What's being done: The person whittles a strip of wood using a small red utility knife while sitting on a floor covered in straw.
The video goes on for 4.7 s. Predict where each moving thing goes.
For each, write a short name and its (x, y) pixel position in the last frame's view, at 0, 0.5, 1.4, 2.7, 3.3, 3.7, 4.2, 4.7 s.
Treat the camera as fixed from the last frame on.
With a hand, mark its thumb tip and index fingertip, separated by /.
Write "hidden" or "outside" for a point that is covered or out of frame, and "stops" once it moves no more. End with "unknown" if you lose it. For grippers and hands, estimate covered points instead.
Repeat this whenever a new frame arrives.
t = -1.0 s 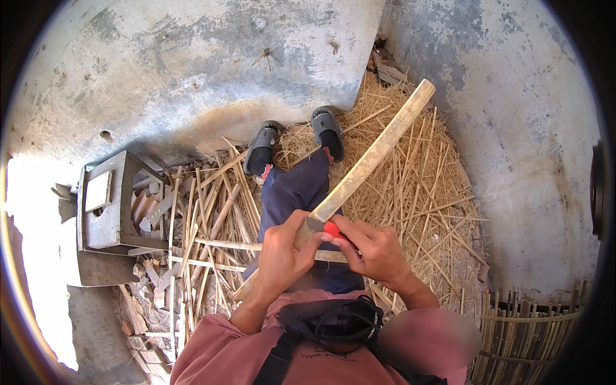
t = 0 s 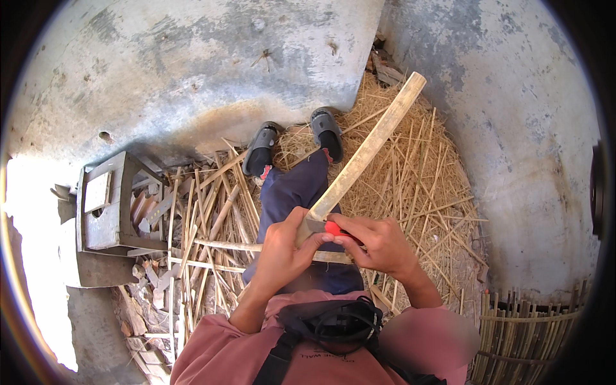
flat bamboo strip: (342, 183) (341, 183) (343, 186) (358, 179) (366, 181) (361, 182) stops
red utility knife: (334, 229) (335, 226) (365, 218) (353, 228) (353, 232) (347, 232) stops
left hand: (330, 234)/(313, 226) (331, 229)/(310, 229) (343, 241)/(322, 212) (348, 247)/(334, 215) (348, 243)/(341, 217) (345, 240)/(339, 216) (341, 238)/(334, 217) (341, 238)/(334, 221)
right hand: (340, 241)/(336, 218) (337, 237)/(334, 211) (360, 225)/(358, 210) (344, 237)/(348, 215) (342, 239)/(353, 219) (340, 241)/(347, 227) (342, 239)/(347, 224) (344, 236)/(349, 225)

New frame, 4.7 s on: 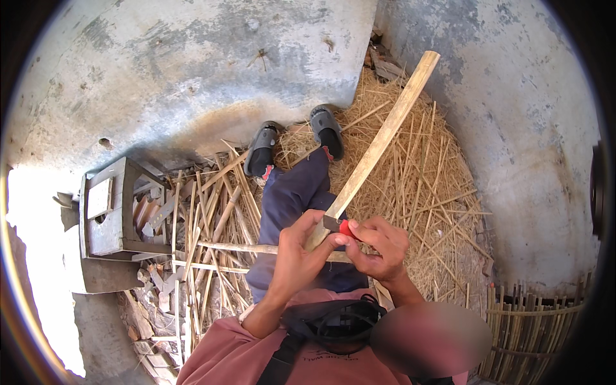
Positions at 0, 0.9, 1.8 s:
flat bamboo strip: (358, 176) (351, 182) (339, 186)
red utility knife: (347, 228) (371, 209) (363, 207)
left hand: (342, 237)/(334, 220) (337, 245)/(323, 229) (317, 234)/(313, 230)
right hand: (345, 235)/(349, 224) (363, 216)/(370, 202) (357, 211)/(363, 197)

